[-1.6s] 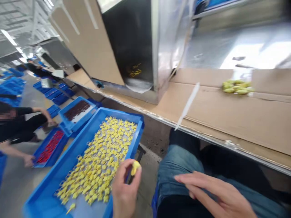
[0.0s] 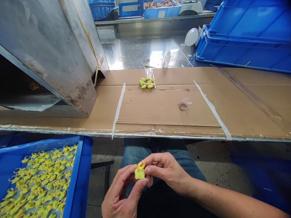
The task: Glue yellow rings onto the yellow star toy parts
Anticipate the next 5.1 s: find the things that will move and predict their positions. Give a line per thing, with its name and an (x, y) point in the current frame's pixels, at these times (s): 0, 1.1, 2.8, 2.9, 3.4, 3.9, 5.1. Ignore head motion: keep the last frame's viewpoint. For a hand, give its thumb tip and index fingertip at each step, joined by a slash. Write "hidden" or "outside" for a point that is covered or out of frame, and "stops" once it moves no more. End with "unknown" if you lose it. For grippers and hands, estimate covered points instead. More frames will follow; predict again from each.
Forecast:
yellow star toy part: (140, 173) (152, 197) (148, 181) (141, 175) (143, 177) (147, 171) (148, 169)
yellow open plastic ring: (141, 165) (149, 186) (153, 192) (138, 185) (137, 183) (146, 162) (149, 163)
left hand: (144, 178)/(136, 167) (147, 200)/(147, 188) unknown
right hand: (144, 170)/(139, 168) (154, 204)/(152, 181) (153, 195)/(144, 176) (152, 193)/(143, 169) (151, 187)/(143, 172) (153, 174)/(151, 168) (160, 171)/(159, 159)

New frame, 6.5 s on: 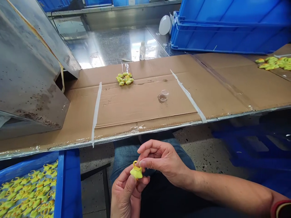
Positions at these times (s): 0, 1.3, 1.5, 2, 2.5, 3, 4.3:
yellow star toy part: (136, 173) (133, 176) (133, 178) (136, 181) (133, 178) (131, 175) (134, 188)
yellow open plastic ring: (137, 165) (139, 172) (139, 170) (135, 171) (132, 179) (134, 185) (141, 196)
left hand: (138, 173)/(137, 164) (139, 179)/(131, 171) (140, 179)/(130, 172) (133, 180)/(140, 170) (138, 182)/(132, 170) (135, 180)/(124, 174) (138, 190)/(130, 189)
right hand: (139, 163)/(139, 153) (141, 176)/(138, 171) (142, 178)/(137, 164) (143, 163)/(136, 157) (144, 165)/(136, 159) (141, 167)/(134, 157) (140, 194)/(126, 185)

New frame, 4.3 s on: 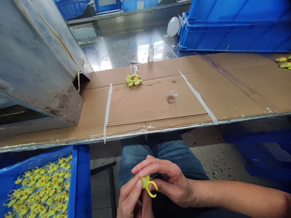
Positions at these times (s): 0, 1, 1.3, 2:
yellow star toy part: (145, 181) (148, 183) (149, 183) (144, 175)
yellow open plastic ring: (152, 189) (152, 173) (153, 174) (147, 167)
left hand: (148, 185)/(141, 182) (151, 185)/(146, 176) (152, 184)/(148, 178) (150, 177)/(144, 171)
right hand: (151, 186)/(139, 178) (164, 189)/(146, 177) (163, 188)/(145, 179) (159, 185)/(144, 170)

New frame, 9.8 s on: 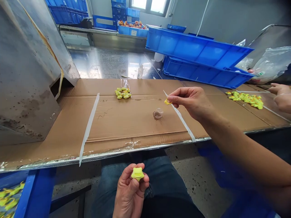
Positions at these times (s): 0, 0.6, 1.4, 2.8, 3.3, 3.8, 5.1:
yellow star toy part: (137, 174) (143, 161) (143, 164) (144, 170) (136, 168) (136, 175) (134, 180)
yellow open plastic ring: (168, 102) (155, 139) (144, 157) (144, 165) (134, 160) (138, 166) (138, 171)
left hand: (138, 178)/(135, 166) (147, 162)/(142, 154) (147, 166)/(140, 156) (148, 171)/(141, 161) (132, 168)/(136, 160) (131, 174)/(132, 163) unknown
right hand: (168, 98)/(169, 99) (153, 132)/(156, 133) (142, 152)/(144, 152) (144, 161)/(143, 167) (146, 145)/(136, 142) (155, 163)/(142, 158) (154, 181)/(142, 177)

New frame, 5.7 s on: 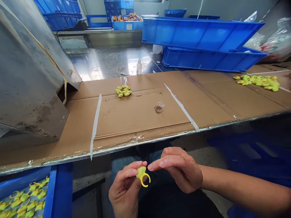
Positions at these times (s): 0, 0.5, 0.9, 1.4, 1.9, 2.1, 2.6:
yellow star toy part: (141, 173) (146, 174) (141, 173) (150, 191) (138, 181) (134, 178) (139, 179)
yellow open plastic ring: (145, 180) (154, 176) (147, 173) (154, 188) (142, 174) (138, 170) (142, 171)
left hand: (144, 177)/(137, 174) (148, 177)/(144, 168) (147, 179)/(138, 164) (150, 194)/(150, 177) unknown
right hand: (168, 166)/(160, 167) (149, 170)/(145, 166) (154, 163)/(151, 162) (166, 187)/(160, 182) (164, 186)/(152, 169) (157, 184)/(145, 178) (154, 185)/(139, 176)

